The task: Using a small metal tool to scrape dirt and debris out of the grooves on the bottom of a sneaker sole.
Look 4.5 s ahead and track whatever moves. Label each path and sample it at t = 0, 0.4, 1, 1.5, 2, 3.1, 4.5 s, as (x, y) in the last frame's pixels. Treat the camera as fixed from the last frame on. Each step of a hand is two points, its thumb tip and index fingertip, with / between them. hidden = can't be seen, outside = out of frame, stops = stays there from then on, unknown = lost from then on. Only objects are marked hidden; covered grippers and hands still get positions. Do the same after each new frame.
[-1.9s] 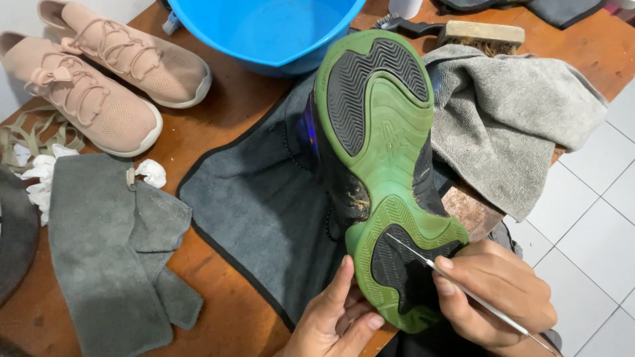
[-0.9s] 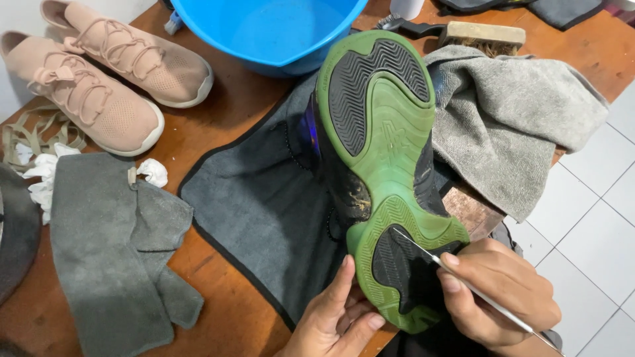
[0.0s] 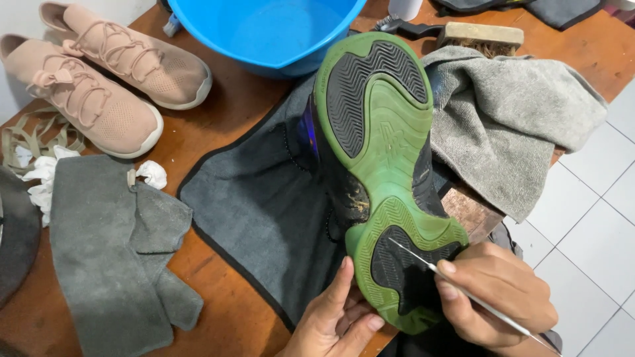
thin metal pick tool: (478, 299) (561, 214) (540, 230) (505, 315) (493, 291) (585, 219) (503, 316)
right hand: (444, 274)/(448, 259) (537, 187)/(522, 188) (501, 198)/(511, 185) (480, 306)/(476, 293) (445, 269)/(462, 271) (531, 193)/(563, 200) (466, 309)/(456, 290)

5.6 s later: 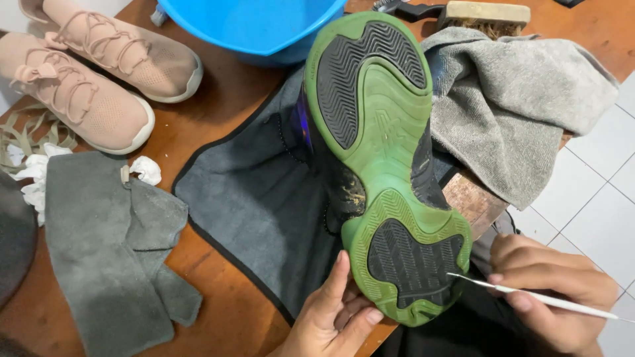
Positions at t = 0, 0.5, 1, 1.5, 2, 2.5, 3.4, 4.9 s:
thin metal pick tool: (546, 299) (507, 318) (499, 319) (499, 316) (500, 322) (495, 324) (500, 319) (503, 319)
right hand: (516, 300)/(494, 281) (465, 310)/(460, 297) (456, 303)/(452, 291) (460, 307)/(453, 289) (460, 304)/(453, 290) (458, 305)/(452, 292) (461, 308)/(456, 290) (465, 308)/(458, 296)

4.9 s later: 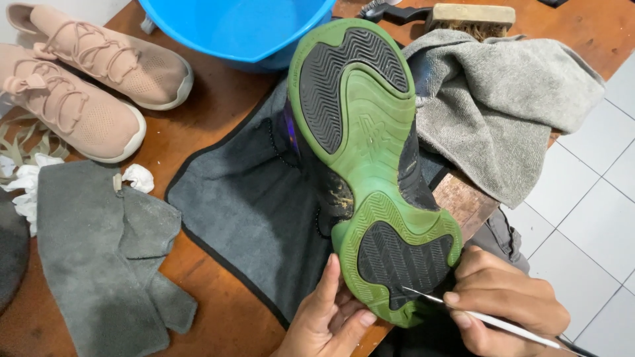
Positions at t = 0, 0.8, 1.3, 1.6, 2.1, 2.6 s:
thin metal pick tool: (492, 320) (486, 320) (485, 322) (492, 323) (516, 318) (492, 326)
right hand: (455, 310)/(448, 297) (449, 309)/(442, 293) (447, 308)/(441, 294) (451, 311)/(447, 297) (462, 302)/(461, 299) (444, 302)/(444, 299)

